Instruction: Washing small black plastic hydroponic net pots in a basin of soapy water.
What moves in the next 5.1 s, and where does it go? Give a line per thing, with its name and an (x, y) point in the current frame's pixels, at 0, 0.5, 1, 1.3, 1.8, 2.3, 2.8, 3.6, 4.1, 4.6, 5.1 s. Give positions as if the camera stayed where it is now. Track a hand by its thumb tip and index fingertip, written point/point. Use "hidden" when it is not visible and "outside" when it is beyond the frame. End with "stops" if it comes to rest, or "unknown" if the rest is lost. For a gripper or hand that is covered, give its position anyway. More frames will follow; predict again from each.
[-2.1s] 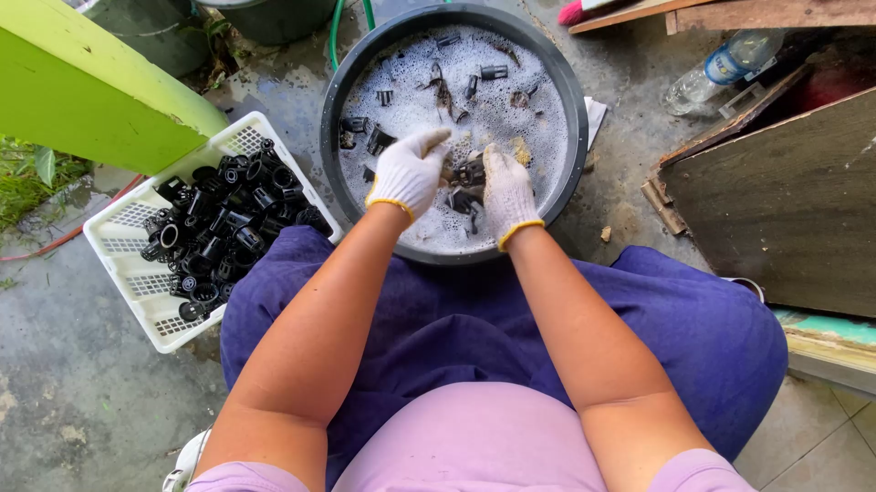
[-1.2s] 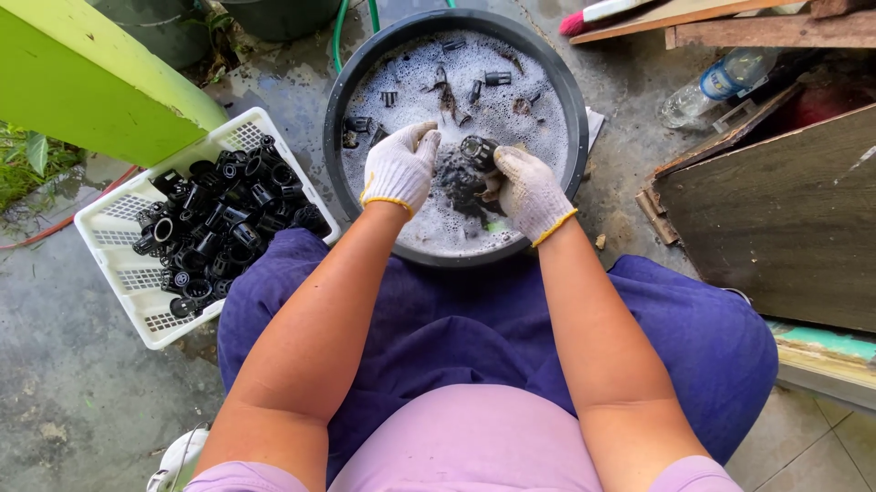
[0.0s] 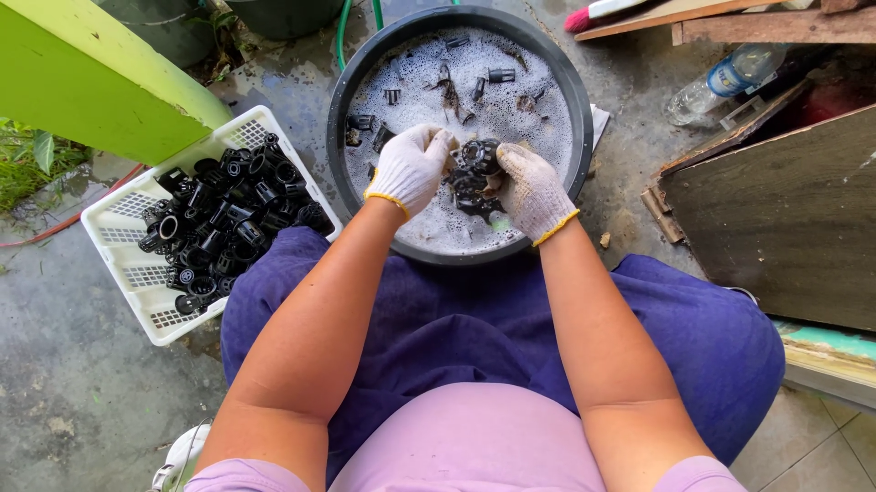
black plastic net pot: (479, 156) (473, 159) (488, 173) (496, 141) (482, 158) (274, 130) hidden hidden hidden hidden hidden
left hand: (449, 134)/(453, 146) (445, 137)/(440, 148) (427, 140)/(428, 131) (439, 143)/(436, 132) (448, 208)/(444, 208) (442, 204)/(442, 201) (429, 210)/(435, 206) (425, 151)/(431, 132) (424, 150)/(430, 124) (478, 166)/(478, 145) (476, 160)/(484, 156)
right hand: (504, 149)/(489, 147) (493, 155)/(481, 156) (507, 164)/(501, 165) (518, 144)/(510, 146) (496, 158)/(498, 167) (289, 125)/(301, 123) (455, 126)/(467, 124) (470, 200)/(475, 175) (477, 175)/(480, 170) (494, 148)/(478, 149) (494, 146)/(476, 148)

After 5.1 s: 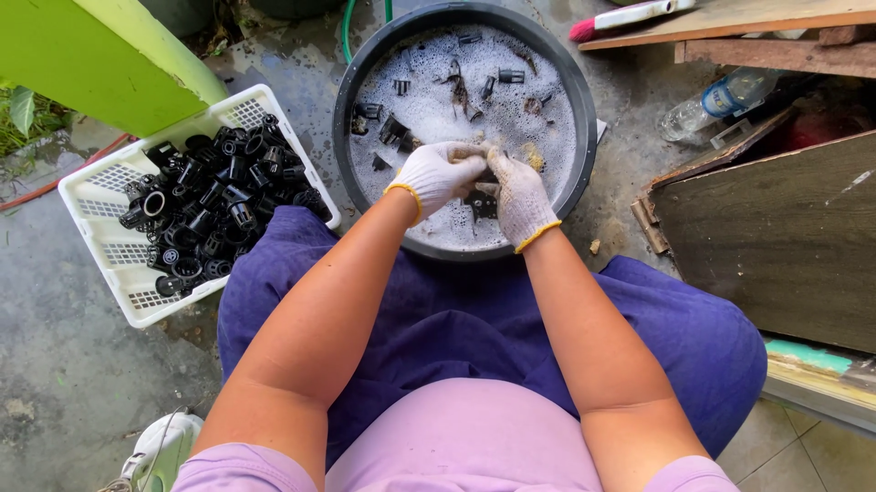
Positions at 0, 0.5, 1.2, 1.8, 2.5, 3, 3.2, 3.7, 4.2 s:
black plastic net pot: (485, 172) (485, 171) (482, 165) (489, 165) (477, 167) (473, 153) (479, 159) (475, 148) (475, 157)
left hand: (480, 160)/(486, 157) (482, 156)/(486, 159) (480, 164)/(489, 142) (501, 190)/(489, 128) (478, 142)/(466, 141) (456, 121)/(463, 130) (477, 133)/(467, 128) (466, 120)/(462, 117) (462, 135)/(464, 127)
right hand: (496, 148)/(477, 149) (499, 148)/(480, 146) (500, 151)/(481, 148) (509, 144)/(487, 149) (494, 152)/(470, 152) (464, 167)/(466, 150) (463, 170)/(482, 155) (466, 168)/(477, 174) (460, 173)/(469, 177)

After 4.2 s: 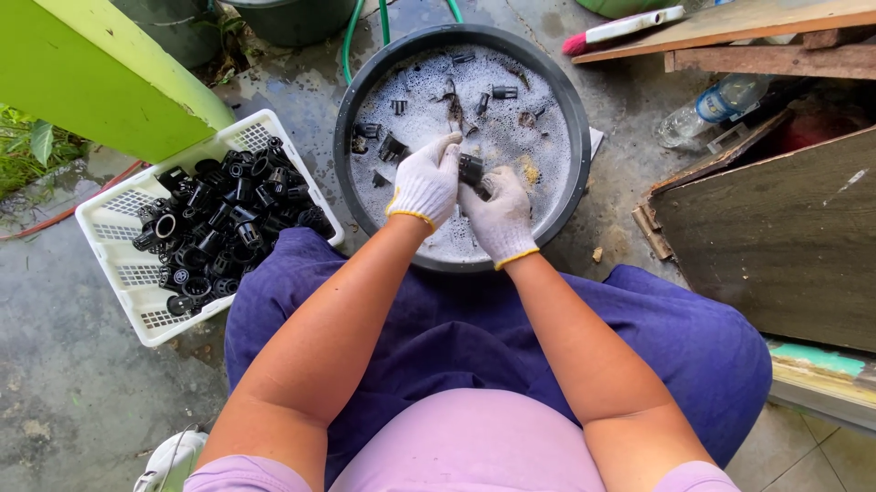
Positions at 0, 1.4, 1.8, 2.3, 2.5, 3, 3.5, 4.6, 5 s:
black plastic net pot: (469, 169) (478, 166) (476, 163) hidden hidden hidden (469, 165) (487, 164) (492, 162)
left hand: (455, 148)/(458, 141) (468, 153)/(474, 118) (462, 150)/(469, 113) (440, 141)/(443, 113) (441, 153)/(452, 123) (434, 160)/(448, 131) (455, 142)/(461, 126) (474, 142)/(482, 144) (475, 151)/(482, 139)
right hand: (455, 185)/(465, 188) (503, 167)/(488, 156) (504, 161)/(497, 155) (550, 109)/(557, 107) (664, 22)/(668, 36) (299, 1)/outside (481, 155)/(480, 167) (504, 163)/(494, 160) (507, 160)/(497, 160)

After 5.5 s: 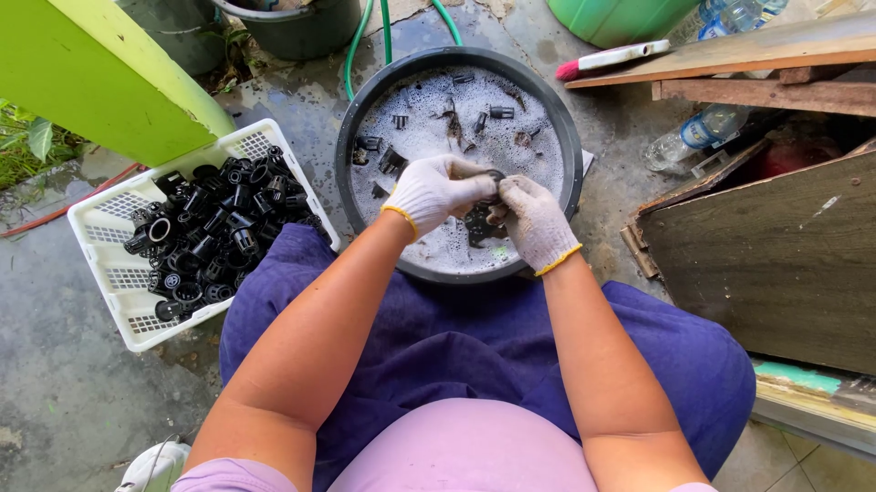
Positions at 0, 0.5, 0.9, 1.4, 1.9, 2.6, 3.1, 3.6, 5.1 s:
black plastic net pot: (493, 183) (490, 199) (491, 202) (490, 202) (488, 196) (494, 182) (498, 173) (487, 178) (496, 177)
left hand: (488, 179)/(489, 172) (493, 177)/(494, 179) (492, 176)/(495, 179) (498, 182)/(499, 183) (490, 169)/(492, 184) (452, 157)/(447, 135) (449, 142)/(448, 153) (474, 152)/(484, 162) (496, 187)/(498, 163)
right hand: (506, 183)/(495, 182) (505, 181)/(491, 178) (506, 181)/(492, 176) (506, 181)/(492, 175) (507, 180)/(494, 175) (489, 229)/(497, 233) (518, 177)/(509, 175) (507, 179)/(501, 177) (513, 170)/(499, 164)

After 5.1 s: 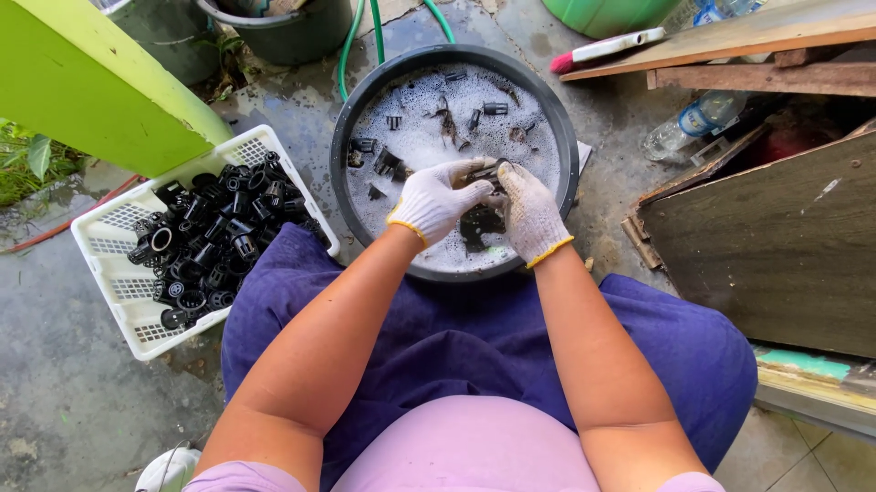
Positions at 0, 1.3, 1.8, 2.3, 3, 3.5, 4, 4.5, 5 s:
black plastic net pot: hidden hidden hidden hidden (478, 180) (472, 193) (462, 190) (472, 194) (471, 188)
left hand: (488, 185)/(489, 161) (434, 199)/(435, 197) (436, 198)/(435, 195) (420, 208)/(427, 194) (435, 183)/(430, 189) (468, 183)/(473, 175) (469, 194)/(475, 176) (478, 204)/(472, 180) (477, 182)/(482, 184)
right hand: (506, 167)/(491, 161) (478, 170)/(487, 171) (283, 193)/(291, 158) (494, 208)/(507, 205) (485, 186)/(482, 189) (476, 183)/(460, 178) (477, 180)/(462, 177) (487, 177)/(467, 179) (488, 172)/(466, 181)

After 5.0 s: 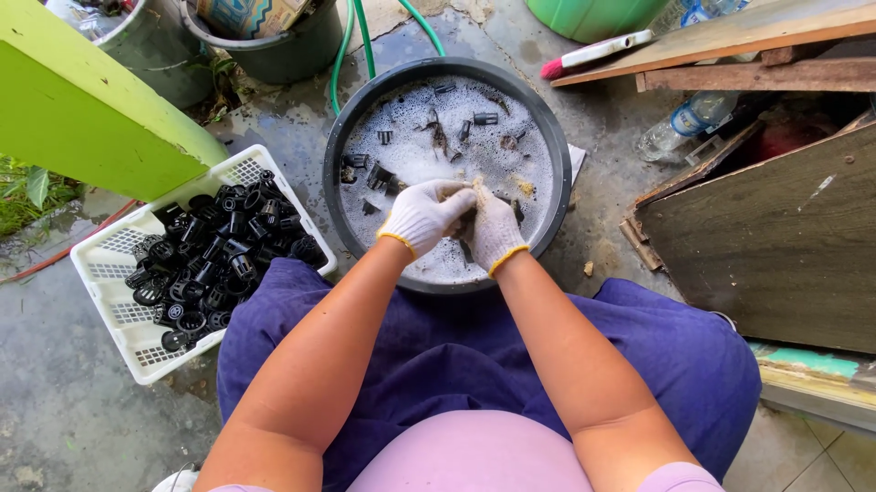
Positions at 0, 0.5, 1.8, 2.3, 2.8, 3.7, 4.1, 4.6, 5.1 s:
left hand: (467, 189)/(472, 192) (443, 174)/(452, 183) (449, 171)/(454, 162) (437, 160)/(446, 174) (414, 170)/(406, 157) (401, 232)/(402, 229) (417, 236)/(418, 233) (436, 229)/(426, 225) (458, 202)/(451, 184)
right hand: (479, 179)/(458, 189) (482, 177)/(462, 181) (480, 181)/(467, 179) (483, 180)/(469, 182) (475, 232)/(486, 234) (229, 183)/(238, 155) (484, 182)/(489, 182) (495, 219)/(492, 197) (453, 211)/(457, 190)

